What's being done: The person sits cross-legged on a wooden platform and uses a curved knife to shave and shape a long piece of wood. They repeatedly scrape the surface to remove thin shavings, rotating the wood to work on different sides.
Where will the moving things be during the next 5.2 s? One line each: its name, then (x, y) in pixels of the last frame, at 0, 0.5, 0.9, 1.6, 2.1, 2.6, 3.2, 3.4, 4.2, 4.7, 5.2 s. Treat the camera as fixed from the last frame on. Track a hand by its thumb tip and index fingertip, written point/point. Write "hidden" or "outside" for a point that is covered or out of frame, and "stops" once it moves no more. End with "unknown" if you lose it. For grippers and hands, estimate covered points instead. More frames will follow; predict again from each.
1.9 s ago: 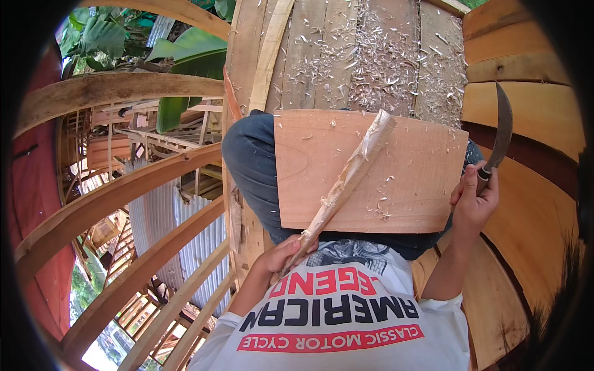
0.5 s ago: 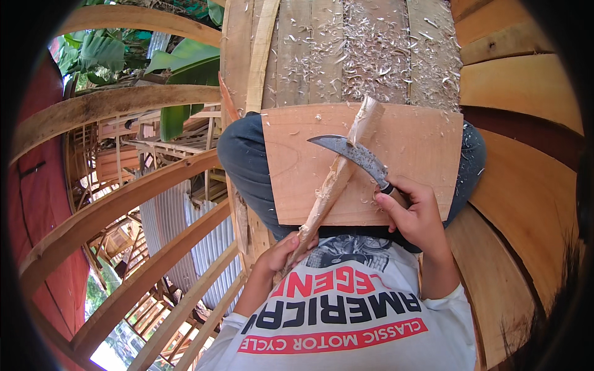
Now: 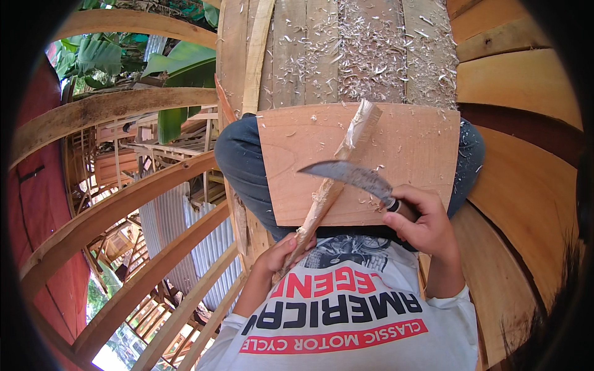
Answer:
curved knife: (369, 182) (362, 183) (382, 158) (348, 201) (389, 154) (438, 144) (362, 188) (368, 177) (374, 166) (393, 148) (384, 174)
long piece of wood: (329, 187) (329, 190) (331, 187) (333, 188) (337, 190) (340, 189) (334, 195) (337, 189) (341, 189) (346, 191) (346, 191)
right hand: (385, 217)/(385, 203) (379, 212)/(374, 202) (386, 182)/(394, 165) (371, 228)/(367, 215) (391, 191)/(388, 180) (413, 176)/(422, 163) (376, 224)/(371, 213) (382, 211)/(378, 201) (382, 204)/(377, 199) (394, 185)/(395, 175) (395, 205)/(391, 199)

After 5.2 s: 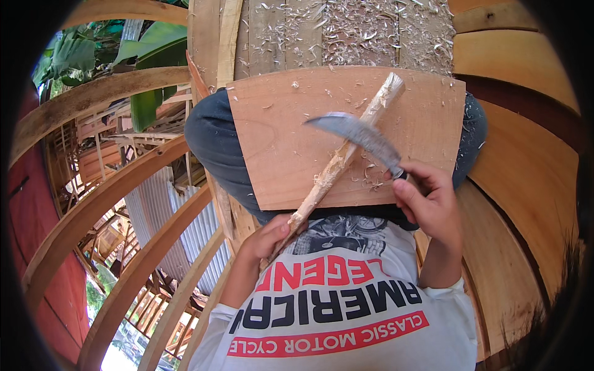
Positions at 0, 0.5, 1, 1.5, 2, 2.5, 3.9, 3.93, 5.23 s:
curved knife: (381, 148) (374, 150) (386, 149) (384, 142) (363, 168) (452, 139) (364, 159) (357, 167) (415, 135)
long piece of wood: (336, 167) (337, 168) (340, 168) (341, 165) (341, 171) (343, 167) (340, 164) (335, 171) (348, 171)
right hand: (394, 184)/(389, 177) (387, 188)/(383, 176) (402, 187)/(399, 176) (389, 185)/(387, 175) (394, 185)/(392, 177) (431, 170)/(429, 168) (376, 198)/(372, 196) (383, 191)/(379, 190) (414, 174)/(415, 164)

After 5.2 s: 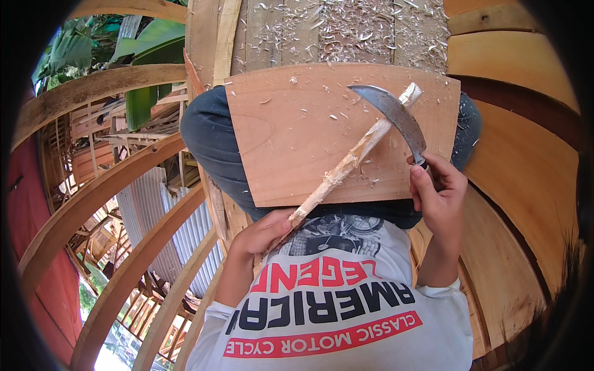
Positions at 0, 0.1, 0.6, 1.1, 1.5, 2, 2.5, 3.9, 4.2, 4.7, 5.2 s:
curved knife: (410, 132) (416, 135) (390, 151) (406, 132) (377, 150) (481, 120) (394, 131) (448, 119) (490, 102) (520, 109) (509, 94)
long piece of wood: (343, 168) (350, 168) (330, 164) (331, 161) (330, 161) (330, 158) (328, 160) (337, 144) (320, 56) (405, 21) (381, 27)
left hand: (288, 220)/(302, 227) (293, 219)/(309, 223) (280, 213)/(297, 223) (280, 210)/(299, 219) (278, 219)/(294, 223) (276, 214)/(296, 222) (277, 216)/(296, 222) (297, 230)/(298, 205) (306, 212)/(274, 167) (326, 187)/(287, 153) (315, 192)/(265, 172)
right hand: (410, 170)/(411, 160) (405, 169)/(416, 156) (406, 181)/(403, 171) (405, 159)/(417, 147) (393, 181)/(384, 170) (444, 146)/(448, 136) (398, 168)/(390, 168) (435, 162)/(410, 161) (475, 158)/(437, 122) (490, 135)/(483, 111) (525, 121)/(489, 117)

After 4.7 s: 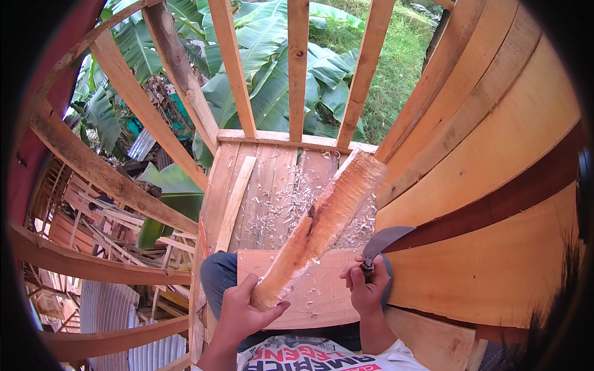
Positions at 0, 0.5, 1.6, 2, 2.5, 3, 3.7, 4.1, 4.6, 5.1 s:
curved knife: (375, 248) (353, 247) (321, 230) (316, 217) (334, 255) (362, 250) (371, 267) (318, 291) (344, 269) (317, 285)
long piece of wood: (316, 230) (306, 234) (269, 249) (261, 258) (309, 245) (332, 258) (330, 262) (326, 252) (330, 262) (321, 253)
left hand: (282, 305)/(265, 289) (277, 308)/(254, 297) (258, 318)/(239, 310) (252, 320)/(234, 312) (282, 306)/(258, 295) (298, 317)/(282, 304) (311, 316)/(312, 316) (310, 314)/(311, 305) (309, 326)/(311, 315) (299, 314)/(296, 303)
right hand: (356, 268)/(355, 259) (354, 255)/(353, 260) (320, 237)/(354, 241) (318, 226)/(341, 238) (325, 267)/(320, 276) (337, 264)/(333, 270) (362, 272)/(346, 278) (311, 300)/(333, 297) (338, 278)/(362, 275) (310, 292)/(335, 291)

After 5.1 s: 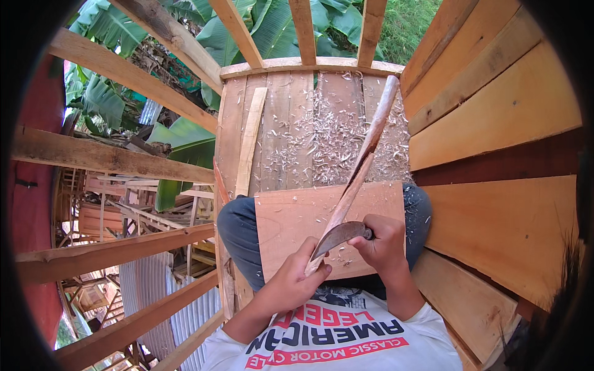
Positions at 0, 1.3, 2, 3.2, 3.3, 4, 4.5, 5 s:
curved knife: (350, 231) (393, 186) (382, 199) (411, 202) (417, 200) (360, 238) (356, 239) (350, 233)
long piece of wood: (353, 190) (352, 208) (337, 198) (375, 199) (377, 197) (353, 163) (368, 181) (359, 185)
left hand: (330, 268)/(326, 253) (323, 285)/(319, 274) (319, 271)/(308, 257) (316, 278)/(287, 230) (312, 277)/(284, 232) (327, 268)/(318, 256) (329, 282)/(326, 265) (325, 291)/(326, 281)
right hand: (342, 242)/(370, 236) (385, 196)/(402, 209) (377, 205)/(392, 213) (372, 203)/(379, 195) (380, 199)/(385, 192) (357, 239)/(364, 248) (345, 251)/(377, 239) (342, 243)/(381, 229)

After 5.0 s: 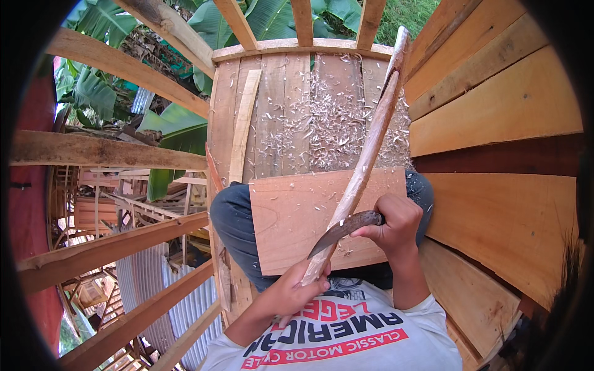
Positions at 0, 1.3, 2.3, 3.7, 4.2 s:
curved knife: (353, 223) (426, 142) (370, 221) (374, 248) (393, 228)
long piece of wood: (363, 172) (377, 191) (290, 130) (249, 160) (248, 196)
left hand: (327, 284)/(327, 273) (323, 292)/(327, 279) (344, 235)/(354, 207) (219, 186)/(228, 139) (219, 207)/(212, 197)
right hand: (344, 233)/(386, 219) (419, 150)/(421, 171) (348, 264)/(347, 228) (365, 253)/(369, 248) (388, 232)/(386, 216)

